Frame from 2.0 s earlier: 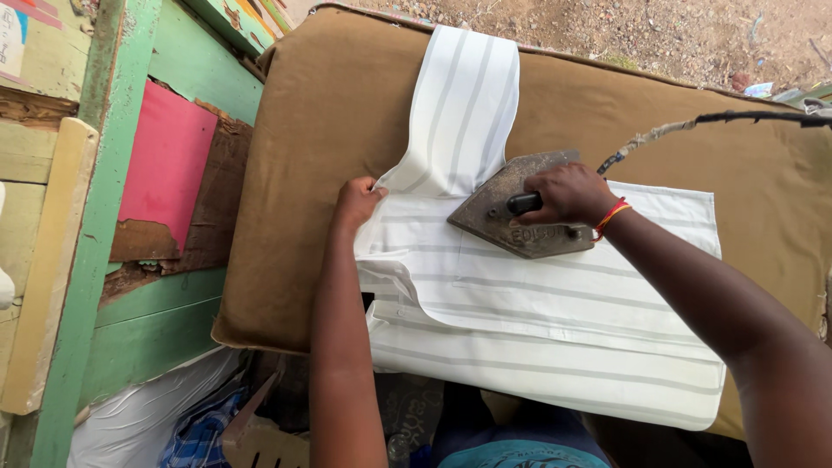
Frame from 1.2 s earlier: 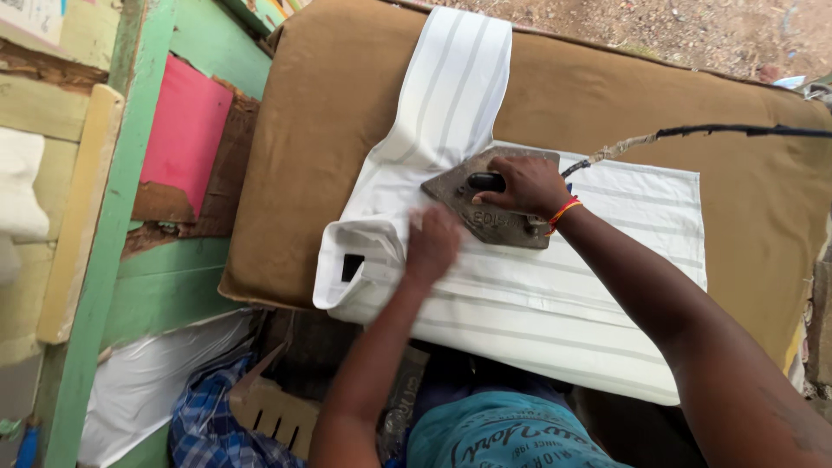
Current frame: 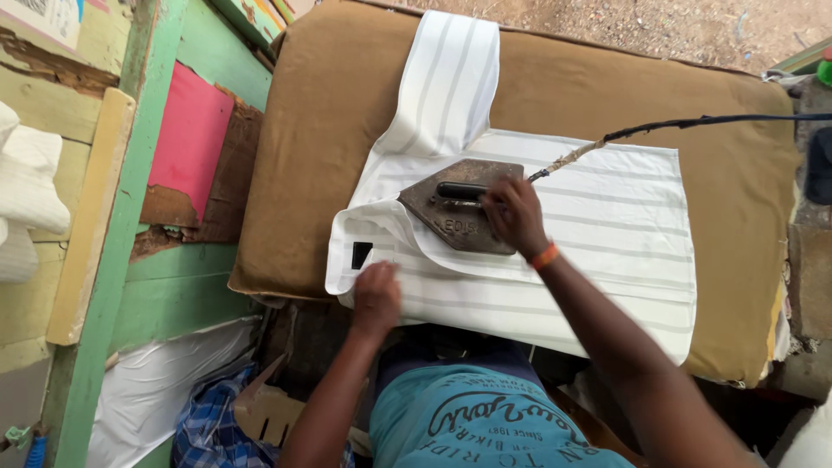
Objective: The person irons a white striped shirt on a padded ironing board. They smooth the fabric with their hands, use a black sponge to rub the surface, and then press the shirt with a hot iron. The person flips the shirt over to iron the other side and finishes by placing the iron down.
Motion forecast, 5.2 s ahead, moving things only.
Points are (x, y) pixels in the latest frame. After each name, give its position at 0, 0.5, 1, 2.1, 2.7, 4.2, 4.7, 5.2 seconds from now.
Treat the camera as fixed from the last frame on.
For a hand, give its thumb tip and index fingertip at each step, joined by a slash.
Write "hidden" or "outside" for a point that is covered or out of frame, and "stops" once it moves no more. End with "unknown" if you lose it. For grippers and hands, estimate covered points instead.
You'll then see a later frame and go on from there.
heavy metal iron with black handle: (465, 204) (479, 195) (479, 195) (479, 195) (474, 198) (468, 227) (447, 200) (414, 186)
white striped shirt: (520, 247) (533, 236) (529, 236) (532, 246) (532, 246) (518, 243) (511, 244) (507, 242)
left hand: (400, 284)/(398, 267) (352, 289)/(356, 288) (352, 291)/(353, 290) (457, 289)/(459, 270) (483, 289)/(468, 264) (388, 212)/(380, 208) (382, 235)/(364, 223) (385, 242)/(359, 218)
right hand: (482, 208)/(490, 200) (641, 299)/(648, 283) (626, 295)/(624, 278) (676, 315)/(676, 308) (483, 189)/(461, 164) (461, 222)/(475, 204) (440, 191)/(456, 180) (410, 172)/(425, 159)

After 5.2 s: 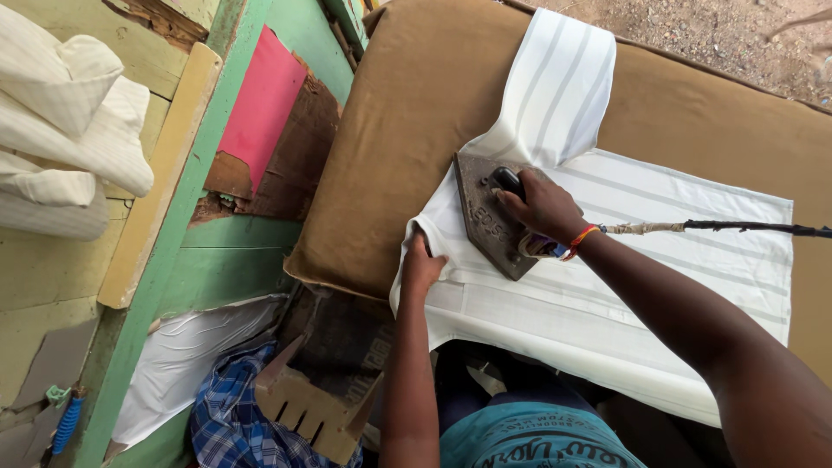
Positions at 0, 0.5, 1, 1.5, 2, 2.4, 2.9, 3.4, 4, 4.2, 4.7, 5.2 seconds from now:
heavy metal iron with black handle: (502, 211) (480, 205) (467, 207) (452, 207) (465, 203) (467, 206) (544, 280) (541, 268) (509, 246) (502, 237) (486, 240) (489, 241)
white striped shirt: (572, 279) (580, 273) (574, 266) (566, 266) (566, 266) (566, 266) (600, 290) (596, 269) (598, 267) (593, 260) (587, 260) (596, 259)
left hand: (447, 258)/(423, 227) (453, 263)/(425, 226) (446, 268)/(422, 224) (542, 322)/(524, 283) (523, 318)/(503, 282) (515, 317)/(493, 290) (481, 306)/(476, 294) (453, 268)/(437, 264) (435, 260)/(433, 263) (432, 257)/(429, 263) (444, 263)/(437, 266) (420, 266)/(421, 261)
right hand: (502, 196)/(517, 184) (474, 197)/(496, 178) (461, 208)/(474, 176) (450, 170)/(454, 158) (460, 203)/(451, 155) (480, 195)/(450, 156) (551, 277)/(531, 240) (534, 274)/(547, 255) (510, 241)/(515, 208) (503, 230)/(510, 195) (494, 230)/(511, 195) (499, 225)/(511, 197)

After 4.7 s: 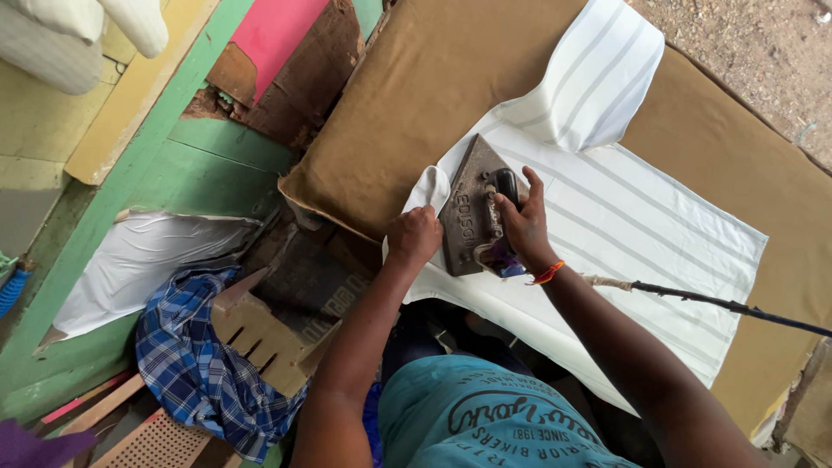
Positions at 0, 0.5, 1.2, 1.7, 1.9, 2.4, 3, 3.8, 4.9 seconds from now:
heavy metal iron with black handle: (484, 208) (491, 209) (486, 219) (519, 244) (501, 239) (483, 218) (468, 213) (505, 209) (559, 210)
white striped shirt: (578, 247) (591, 246) (575, 246) (582, 254) (583, 244) (575, 226) (559, 231) (562, 253) (558, 249)
left hand: (437, 220)/(429, 221) (414, 216)/(416, 212) (422, 211)/(406, 193) (426, 218)/(409, 208) (424, 218)/(414, 217) (423, 172)/(420, 170) (362, 159)/(367, 179) (495, 219)/(493, 187) (467, 296)/(471, 293)
right hand: (498, 197)/(522, 168) (504, 193)/(523, 169) (487, 204)/(489, 168) (505, 235)/(520, 237) (489, 238)/(505, 226) (484, 231)/(492, 219) (471, 244)/(464, 206) (654, 333)/(665, 346) (551, 208)/(539, 174)

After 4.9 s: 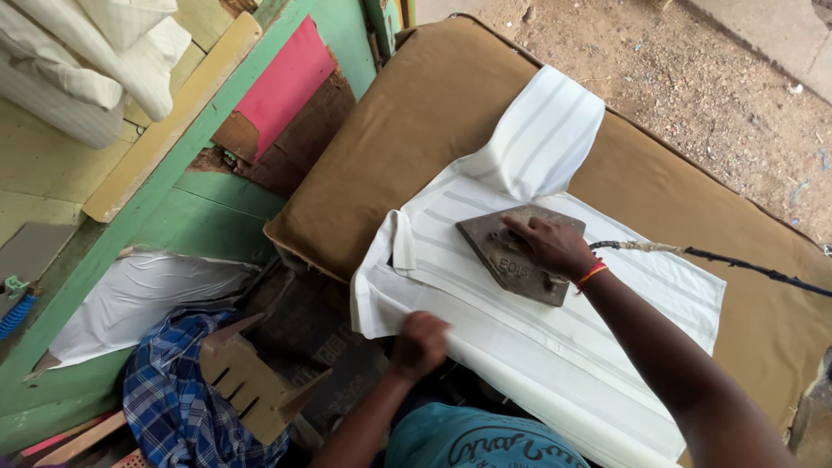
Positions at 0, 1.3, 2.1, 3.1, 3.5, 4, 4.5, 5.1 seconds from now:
heavy metal iron with black handle: (524, 250) (463, 220) (535, 295) (591, 228) (606, 231) (624, 253) (639, 270) (686, 290)
left hand: (442, 333)/(446, 329) (506, 346)/(499, 305) (536, 298)/(533, 290) (590, 221)/(590, 219) (609, 228)/(611, 225) (620, 243)/(630, 239) (638, 261)/(651, 257) (688, 280)/(700, 283)
right hand: (516, 247)/(505, 217) (475, 211)/(460, 179) (612, 359)/(620, 364) (689, 299)/(713, 275) (691, 301)/(715, 277) (685, 298)/(709, 273) (704, 309)/(715, 282) (707, 318)/(717, 292)

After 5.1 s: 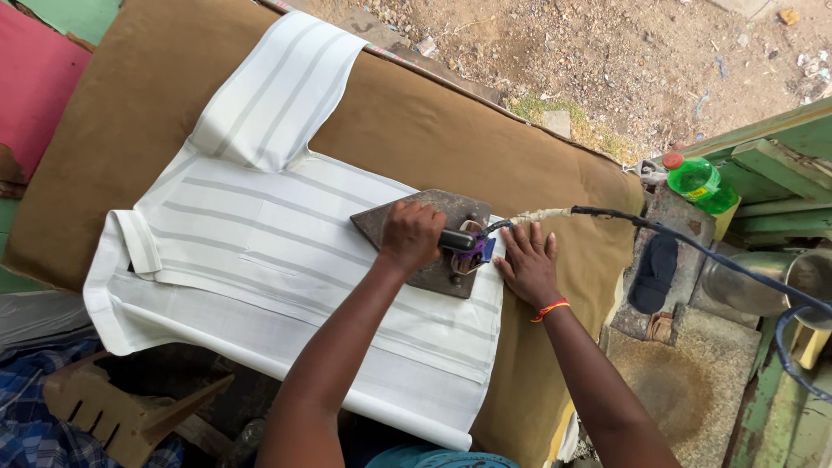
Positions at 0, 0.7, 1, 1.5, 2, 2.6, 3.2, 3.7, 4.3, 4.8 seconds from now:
heavy metal iron with black handle: (429, 239) (470, 244) (473, 243) (378, 233) (322, 232) (318, 278) (295, 301) (306, 289) (318, 271) (331, 259)
white striped shirt: (306, 260) (306, 260) (306, 260) (306, 260) (306, 260) (306, 260) (306, 260) (328, 256) (324, 244) (324, 244)
left hand: (426, 228)/(432, 230) (506, 244)/(508, 230) (446, 346)/(443, 314) (350, 328)/(333, 291) (344, 320)/(325, 287) (232, 338)/(224, 323) (241, 332)/(242, 314) (297, 332)/(296, 316) (309, 279)/(322, 264) (323, 269)/(324, 251)
right hand: (498, 259)/(505, 229) (518, 220)/(523, 199) (483, 225)/(487, 218) (386, 220)/(387, 214) (332, 217)/(330, 204) (321, 275)/(326, 251) (312, 277)/(322, 272) (470, 338)/(483, 346) (436, 286)/(459, 263) (469, 326)/(480, 322)

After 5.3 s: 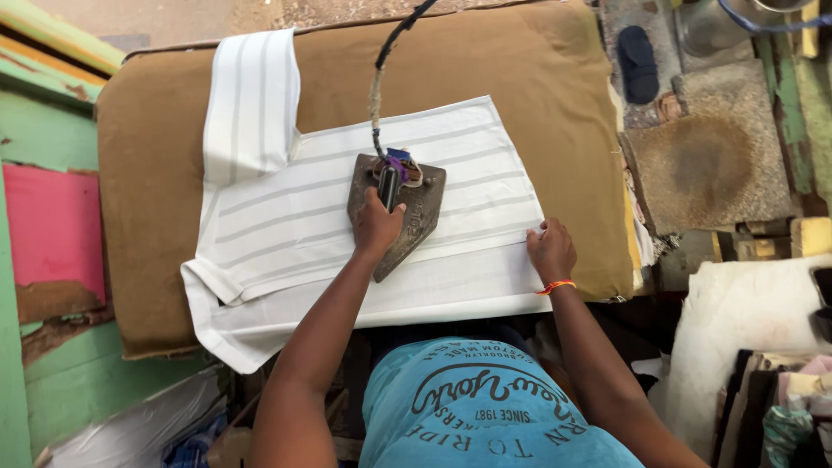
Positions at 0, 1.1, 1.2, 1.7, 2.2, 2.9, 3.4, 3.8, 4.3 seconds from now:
heavy metal iron with black handle: (394, 208) (405, 213) (412, 217) (442, 219) (484, 224) (503, 213) (489, 209) (486, 165) (490, 138)
white striped shirt: (370, 214) (371, 221) (369, 219) (361, 227) stops
left hand: (403, 206)/(380, 194) (411, 219)/(390, 202) (417, 223)/(396, 204) (439, 232)/(428, 211) (478, 233)/(475, 212) (380, 195)/(364, 166) (411, 244)/(395, 212) (417, 232)/(402, 200) (440, 187)/(419, 159)
right hand: (529, 233)/(543, 228) (537, 222)/(547, 209) (535, 225)/(544, 213) (526, 226)/(532, 215) (567, 250)/(572, 240) (508, 209)/(520, 188) (474, 217)/(496, 201) (484, 140)/(507, 146) (477, 115)/(500, 114)

